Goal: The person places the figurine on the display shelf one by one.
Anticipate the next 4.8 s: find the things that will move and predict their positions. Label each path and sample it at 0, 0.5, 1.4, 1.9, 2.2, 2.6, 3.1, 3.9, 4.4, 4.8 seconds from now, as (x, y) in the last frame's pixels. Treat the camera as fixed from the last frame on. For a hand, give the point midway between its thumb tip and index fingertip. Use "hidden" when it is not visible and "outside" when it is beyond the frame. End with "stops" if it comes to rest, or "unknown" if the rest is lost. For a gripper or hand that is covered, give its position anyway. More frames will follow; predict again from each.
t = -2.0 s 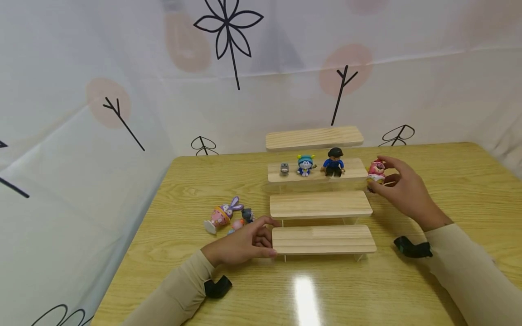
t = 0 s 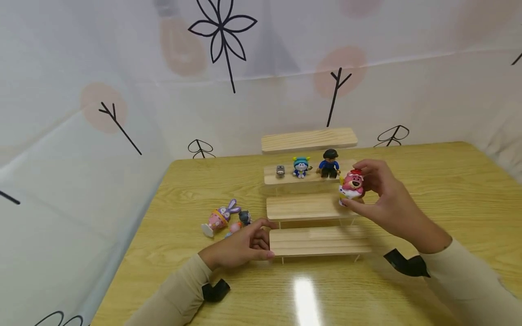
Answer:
right hand: (358, 186) (353, 190) (351, 191) (373, 175) (391, 190) (387, 209) (375, 230) (374, 243) stops

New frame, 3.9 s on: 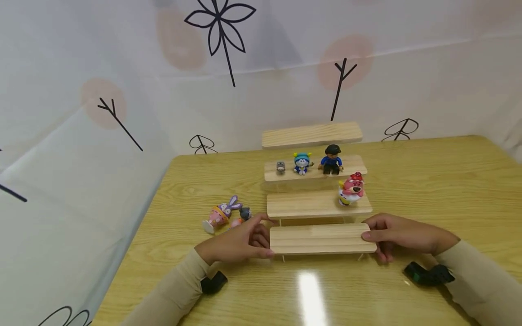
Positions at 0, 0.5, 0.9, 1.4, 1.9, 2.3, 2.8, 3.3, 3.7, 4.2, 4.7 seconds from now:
blue figurine with gray shark hood: (245, 214) (245, 214) (245, 214) (246, 213) (245, 213) (245, 212) (249, 203) (255, 190) (278, 193) (302, 199) (314, 201)
left hand: (283, 236) (260, 199) (256, 203) (258, 213) (257, 215) (257, 214) (259, 203) (263, 190) (286, 193) (311, 199) (325, 202)

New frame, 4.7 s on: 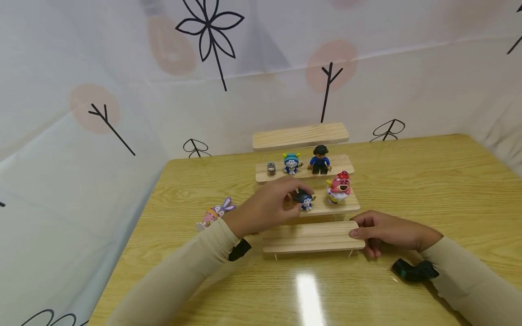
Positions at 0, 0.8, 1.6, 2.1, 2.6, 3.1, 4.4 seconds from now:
left hand: (314, 201) (318, 199) (298, 189) (253, 186) (232, 192) (223, 192) (227, 211)

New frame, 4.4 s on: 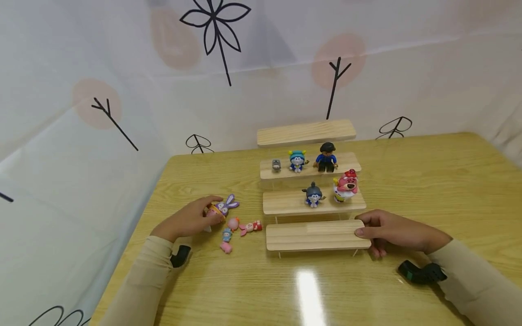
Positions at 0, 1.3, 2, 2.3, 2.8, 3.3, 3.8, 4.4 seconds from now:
purple rabbit figurine in a cup: (218, 212) (219, 191) (227, 182) (243, 184) (262, 183) (278, 185) (285, 189) (283, 188)
left hand: (231, 208) (231, 188) (236, 179) (252, 182) (271, 183) (288, 188) (295, 192) (294, 191)

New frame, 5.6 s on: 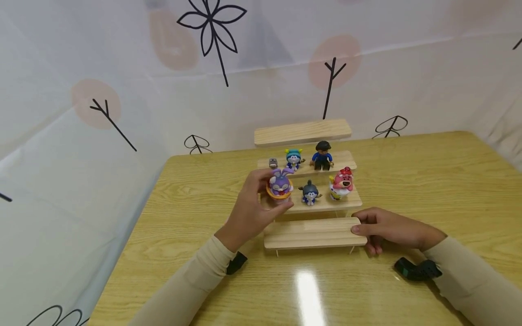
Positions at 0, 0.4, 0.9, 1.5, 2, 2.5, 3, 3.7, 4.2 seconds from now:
left hand: (291, 189) (282, 183) (260, 179) (252, 190) (258, 213) (259, 224) (258, 227) (258, 224) (259, 220)

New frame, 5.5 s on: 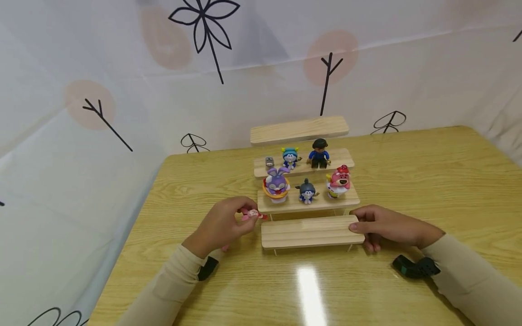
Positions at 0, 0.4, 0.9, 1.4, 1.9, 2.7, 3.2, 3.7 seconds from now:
small pink bunny figurine in red dress: (254, 214) (253, 216) (258, 222) (282, 229) (294, 228) (323, 228) (331, 224) (332, 227)
left hand: (264, 216) (264, 218) (270, 224) (292, 231) (304, 230) (333, 227) (342, 223) (343, 226)

